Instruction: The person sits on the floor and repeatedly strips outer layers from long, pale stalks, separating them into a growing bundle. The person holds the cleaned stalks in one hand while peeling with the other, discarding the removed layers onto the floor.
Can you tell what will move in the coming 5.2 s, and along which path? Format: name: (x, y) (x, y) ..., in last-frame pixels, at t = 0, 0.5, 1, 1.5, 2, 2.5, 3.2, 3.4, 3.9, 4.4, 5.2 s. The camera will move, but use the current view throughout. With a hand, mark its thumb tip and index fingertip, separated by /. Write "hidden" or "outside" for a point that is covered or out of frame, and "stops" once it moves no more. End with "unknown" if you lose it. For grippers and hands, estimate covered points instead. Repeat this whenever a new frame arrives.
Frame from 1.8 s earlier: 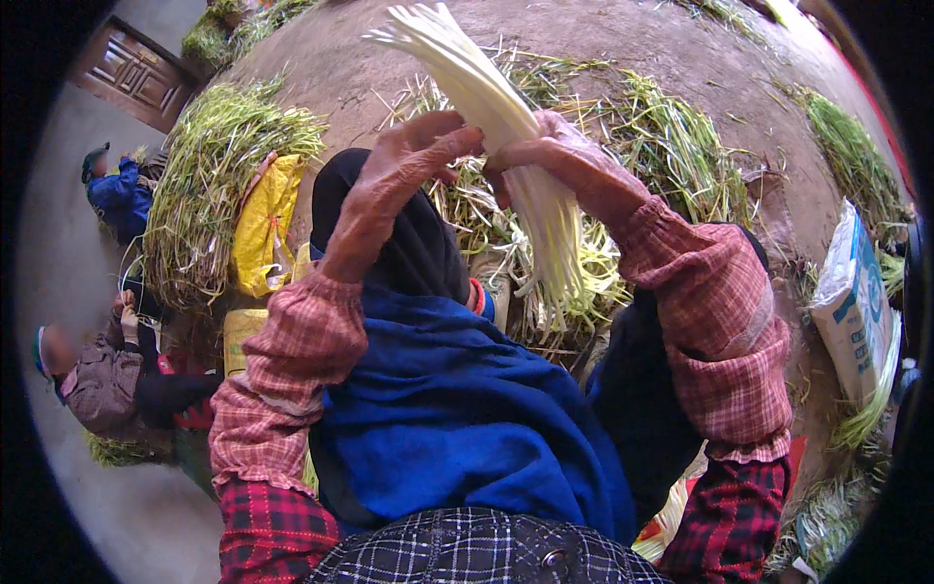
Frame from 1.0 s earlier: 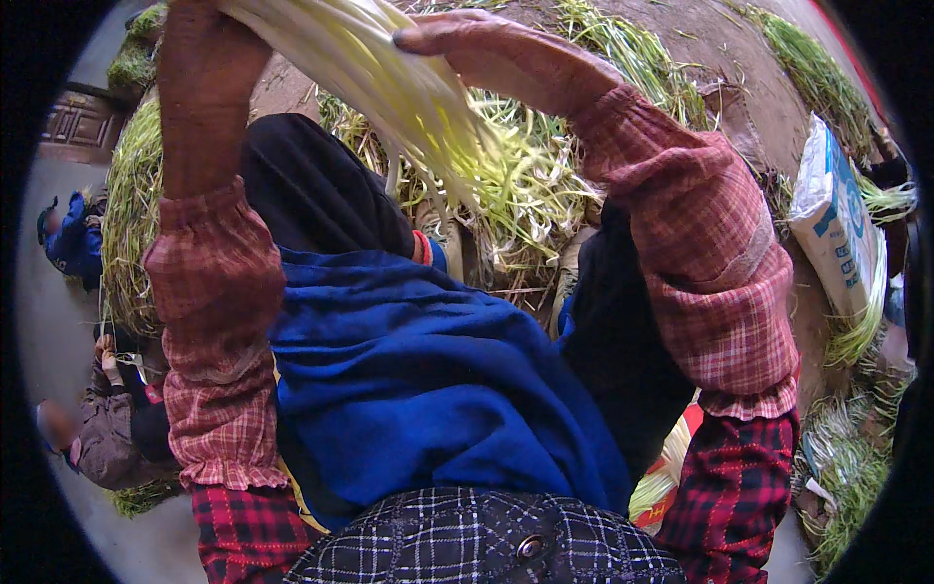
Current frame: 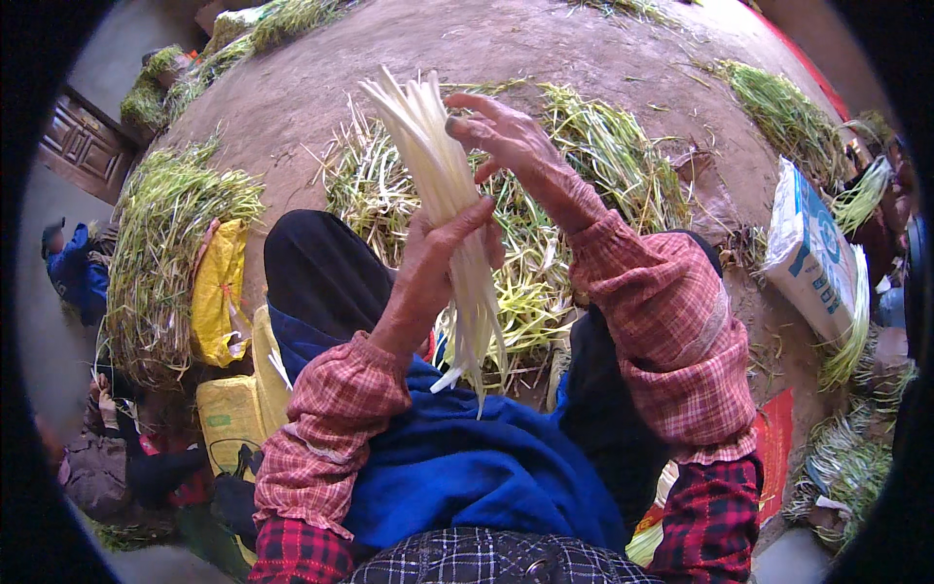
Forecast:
bundle of pale yellow stalks: (458, 216) (471, 210) (481, 216) (489, 223) (504, 227) (500, 237) (503, 237) (508, 240) (487, 236) stops
left hand: (482, 199)/(488, 212) (501, 206)/(509, 209) (503, 202)/(515, 212) (515, 221)/(530, 223) (527, 238)/(543, 242) (527, 245)/(541, 244) (521, 235)/(539, 240) (530, 241)/(541, 244) (508, 223)/(520, 207) (499, 212)/(508, 244) (493, 211)/(519, 223)
right hand: (454, 122)/(449, 108) (438, 134)/(457, 90) (446, 116)/(466, 62) (457, 141)/(443, 100) (488, 128)/(487, 118) (485, 133)/(485, 125) (488, 110)/(476, 102) (515, 86)/(487, 71) (490, 129)/(482, 88) (483, 147)/(488, 109) (495, 147)/(491, 134)

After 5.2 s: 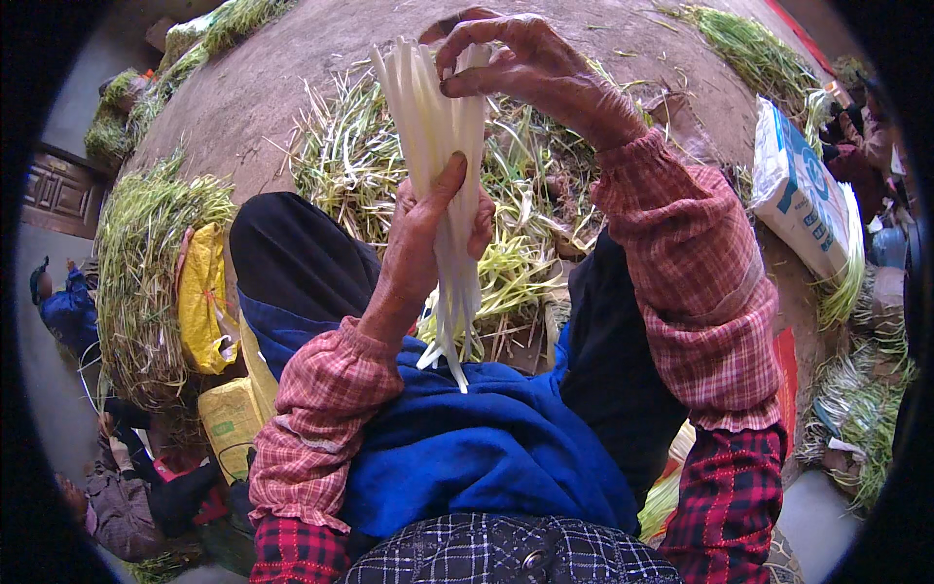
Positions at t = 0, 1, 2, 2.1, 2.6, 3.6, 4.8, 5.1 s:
bundle of pale yellow stalks: (448, 187) (461, 190) (442, 185) (439, 185) (436, 184) (439, 192) (457, 182) (375, 228)
left hand: (454, 157)/(487, 170) (477, 172)/(507, 169) (451, 152)/(480, 148) (449, 154)/(471, 142) (445, 152)/(475, 148) (455, 166)/(481, 159) (498, 188)/(493, 191) (322, 138)/(331, 141)
right hand: (448, 88)/(442, 75) (428, 68)/(422, 53) (444, 74)/(439, 35) (442, 75)/(437, 38) (434, 78)/(434, 63) (429, 49)/(421, 44) (404, 116)/(406, 124) (386, 147)/(390, 155)

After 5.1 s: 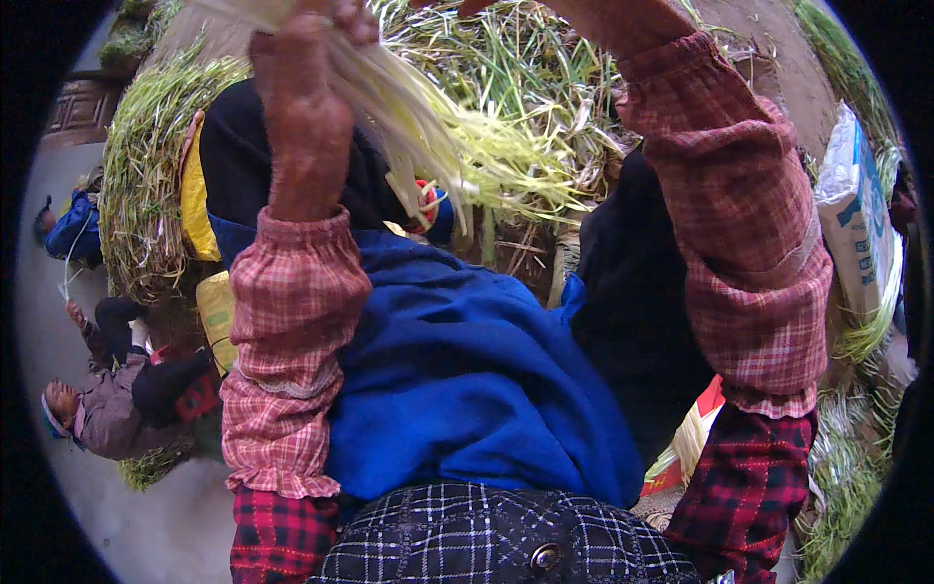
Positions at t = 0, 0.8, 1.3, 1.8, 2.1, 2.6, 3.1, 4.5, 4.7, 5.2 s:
bundle of pale yellow stalks: (387, 95) (239, 66) (247, 58) (225, 30) outside (182, 102) (225, 117) (217, 183) (227, 175) (214, 190)
left hand: outside (155, 48)/(170, 54) (156, 38)/(178, 46) unknown
right hand: outside/(420, 10) (361, 107)/(369, 114) (353, 178)/(375, 141) (254, 298)/(256, 277) (239, 216)/(247, 187) (294, 222)/(324, 210) (422, 22)/(418, 32) (381, 124)/(385, 129) (364, 183)/(393, 157) (349, 160)/(374, 170)

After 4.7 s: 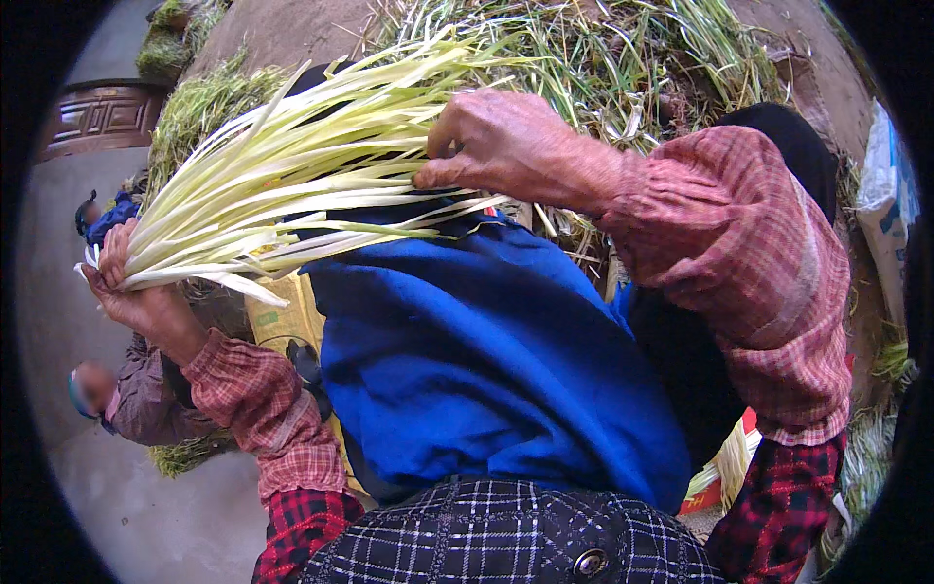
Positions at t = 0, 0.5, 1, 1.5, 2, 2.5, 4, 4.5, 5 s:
bundle of pale yellow stalks: (285, 178) (272, 192) (282, 182) (295, 182) (291, 181) stops
left hand: (87, 270)/(107, 287) (83, 274)/(100, 285) (88, 261)/(107, 273) (108, 265)/(123, 283) (114, 274)/(125, 293) (94, 291)/(112, 307) (110, 289)/(122, 302) stops
right hand: (424, 182)/(449, 160) (410, 161)/(433, 172) (429, 144)/(428, 153) (487, 138)/(488, 140) (498, 188)/(486, 189) (544, 178)/(544, 173) (479, 146)/(483, 159) (492, 160)/(480, 164) (473, 218)/(474, 210)

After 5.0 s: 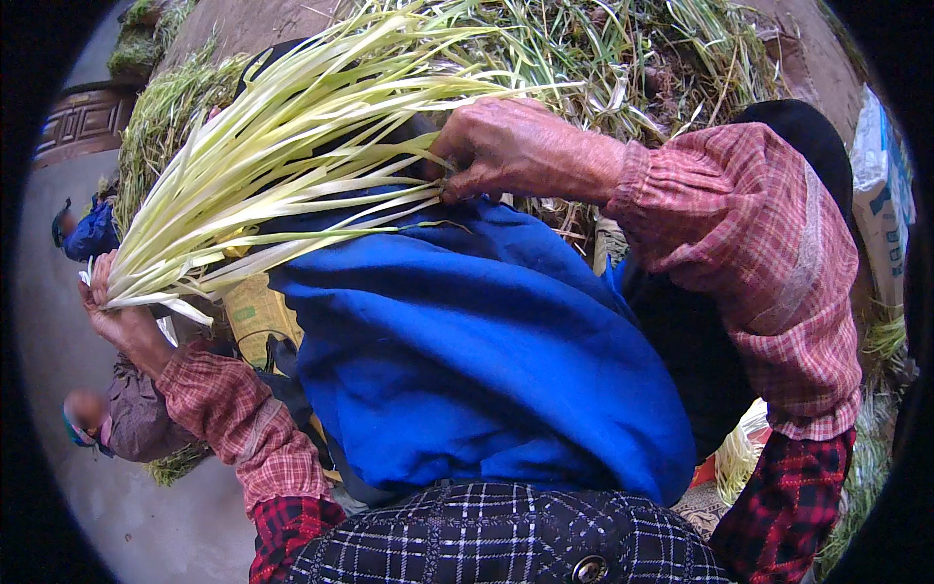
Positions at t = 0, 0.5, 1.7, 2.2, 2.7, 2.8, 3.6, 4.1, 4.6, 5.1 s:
bundle of pale yellow stalks: (266, 161) (271, 158) (249, 157) (237, 164) (228, 134) (254, 161) (298, 237) (278, 251) (268, 249) (247, 245)
left hand: (87, 286)/(97, 300) (91, 282)/(102, 293) (69, 271)/(83, 268) (51, 257)/(64, 255) unknown
right hand: (457, 188)/(459, 180) (468, 124)/(471, 118) (414, 178)/(413, 175) (504, 163)/(500, 168) (543, 135)/(538, 129) (566, 128)/(560, 122) (581, 73)/(578, 71) (516, 73)/(500, 63) (487, 194)/(477, 182) (482, 158)/(470, 152)

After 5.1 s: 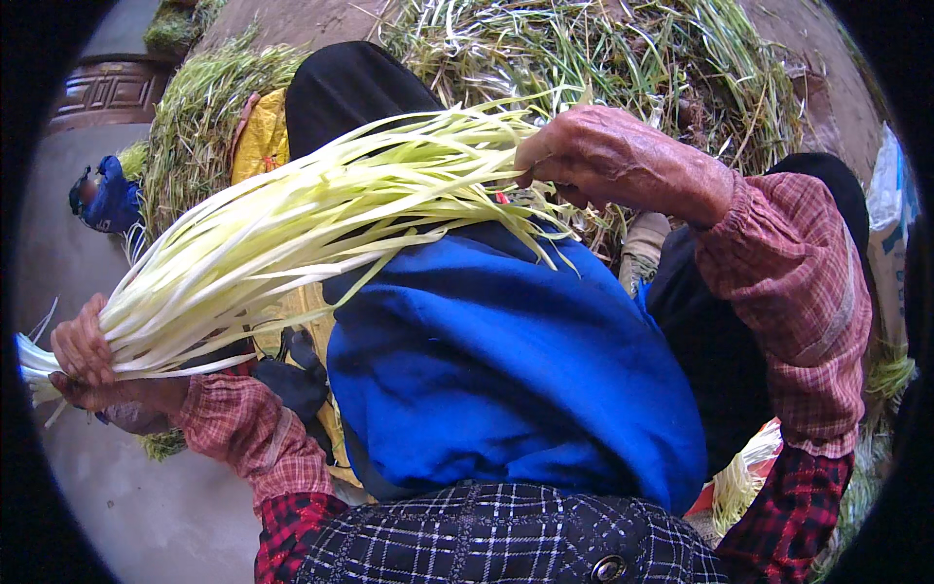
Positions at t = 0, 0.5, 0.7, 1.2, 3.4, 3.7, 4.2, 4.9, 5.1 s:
bundle of pale yellow stalks: (277, 231) (264, 213) (250, 205) (252, 189) (296, 182) (286, 187) (285, 186) (279, 190) (285, 185)
left hand: (60, 374)/(80, 378) (46, 354)/(66, 353) (33, 341)/(52, 339) unknown
right hand: (533, 169)/(519, 162) (471, 81)/(464, 90) (372, 127)/(408, 123) (418, 113)/(436, 113) (505, 151)/(503, 144) (513, 142)/(506, 157) (524, 102)/(504, 105) (535, 75)/(522, 65) (541, 70)/(532, 59)

